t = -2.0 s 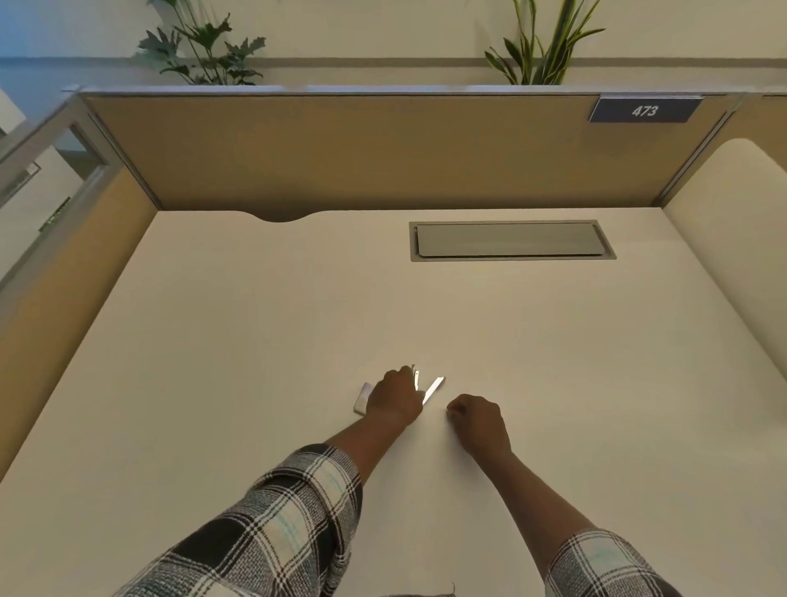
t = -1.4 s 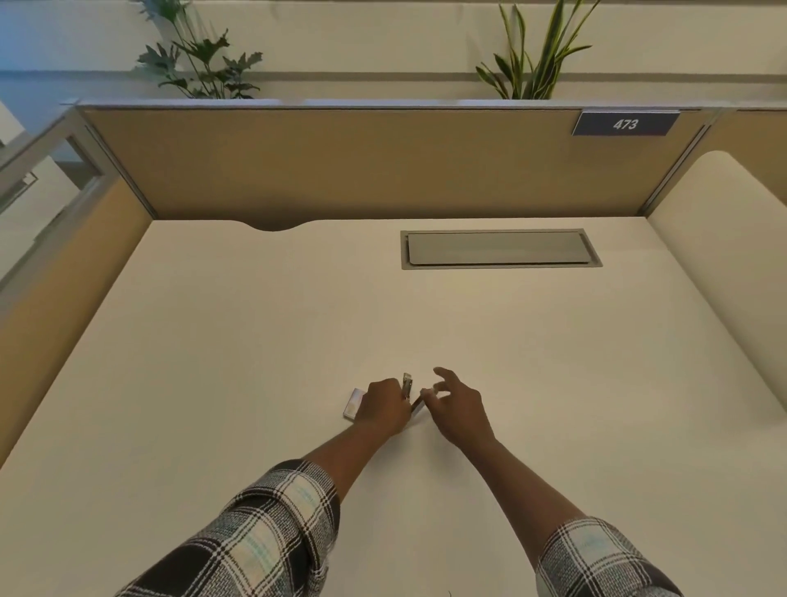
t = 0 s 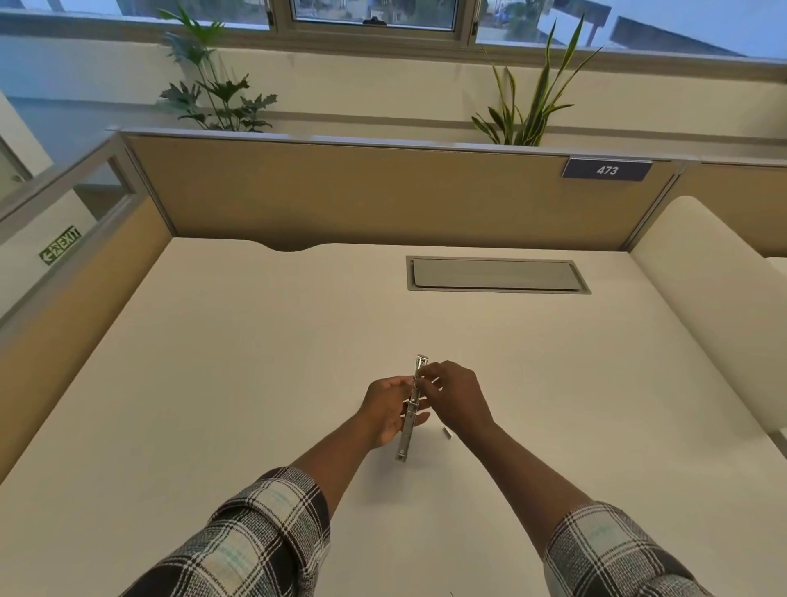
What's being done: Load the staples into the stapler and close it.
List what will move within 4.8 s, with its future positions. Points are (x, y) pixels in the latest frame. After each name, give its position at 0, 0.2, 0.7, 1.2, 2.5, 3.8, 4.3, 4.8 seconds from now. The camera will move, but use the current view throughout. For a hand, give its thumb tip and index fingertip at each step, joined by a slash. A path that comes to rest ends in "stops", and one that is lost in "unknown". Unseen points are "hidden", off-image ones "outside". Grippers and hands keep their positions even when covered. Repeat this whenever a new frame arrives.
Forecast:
short strip of staples: (446, 433) (446, 433) (446, 433) (446, 433) (446, 433) hidden (416, 372) hidden
left hand: (416, 385)/(425, 384) (413, 388)/(422, 389) (416, 392)/(425, 388) (418, 385)/(429, 375) (410, 390)/(422, 382) (402, 398)/(411, 395) (407, 396)/(416, 395) (415, 393)/(423, 396)
right hand: (420, 380)/(416, 376) (420, 383)/(415, 391) (424, 376)/(418, 379) (425, 369)/(422, 364) (415, 375)/(413, 375) (450, 419)/(440, 418) (419, 378)/(417, 374) (422, 379)/(416, 384)

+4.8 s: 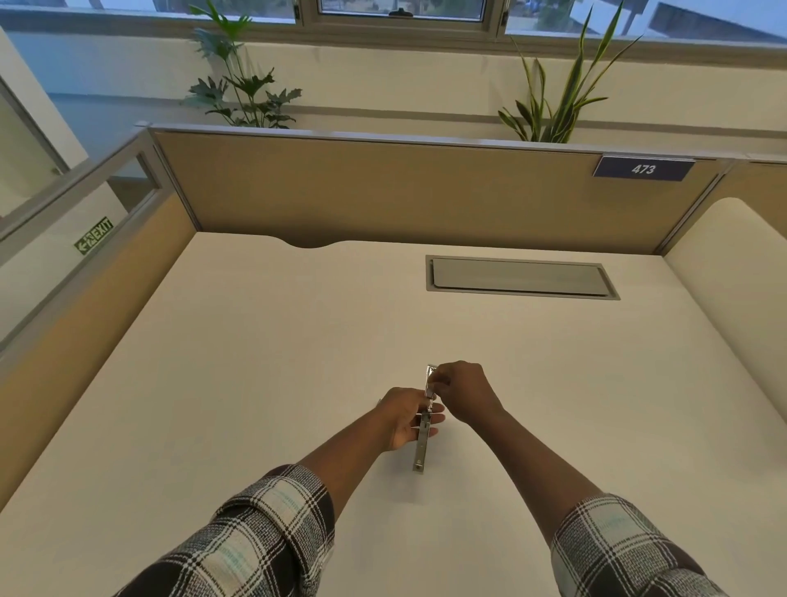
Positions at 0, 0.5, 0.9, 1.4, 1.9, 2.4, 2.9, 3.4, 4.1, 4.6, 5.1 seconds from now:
small metal stapler: (425, 412) (432, 413) (433, 414) (434, 413) (435, 412) (422, 415) (422, 408) (424, 387) (440, 393) stops
left hand: (431, 400)/(439, 403) (434, 401)/(445, 404) (438, 401)/(448, 406) (433, 399)/(448, 403) (448, 401)/(450, 405) (435, 391)/(439, 400) (425, 391)/(430, 387) (422, 400)/(440, 393) (424, 409)/(420, 371) (429, 414)/(427, 381) (432, 408)/(428, 380)
right hand: (438, 386)/(432, 389) (446, 388)/(445, 369) (442, 387)/(443, 368) (443, 387)/(440, 366) (449, 367)/(443, 367) (438, 369)/(435, 370) (428, 412)/(426, 357) (418, 412)/(434, 356) (429, 406)/(428, 374) (438, 410)/(436, 392) (436, 405)/(437, 385)

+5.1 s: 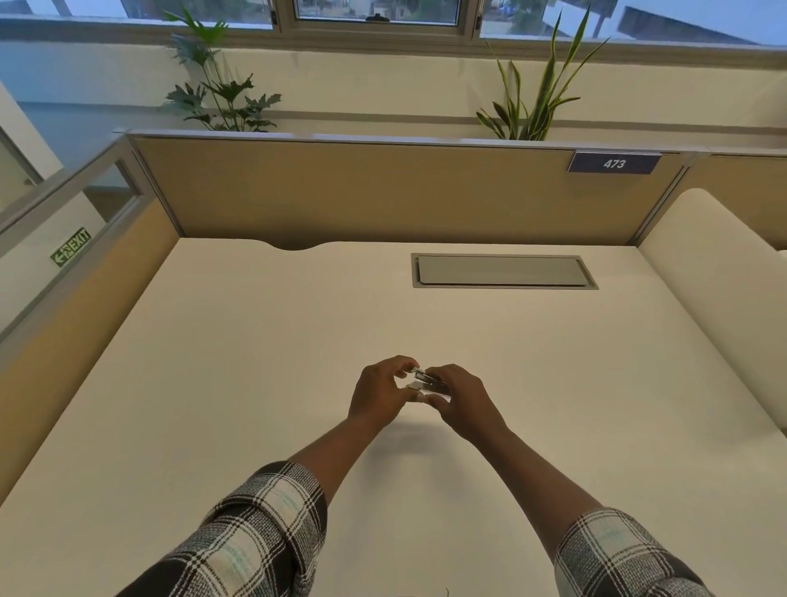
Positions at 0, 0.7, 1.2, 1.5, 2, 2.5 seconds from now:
left hand: (422, 397)/(417, 371) (430, 393)/(423, 368) (430, 379)/(425, 359) (421, 385)/(425, 369) (425, 374)/(419, 371) (428, 374)/(423, 369)
right hand: (426, 395)/(426, 375) (437, 388)/(432, 377) (437, 383)/(431, 371) (446, 378)/(431, 371) (444, 372)/(428, 381) (427, 389)/(433, 385)

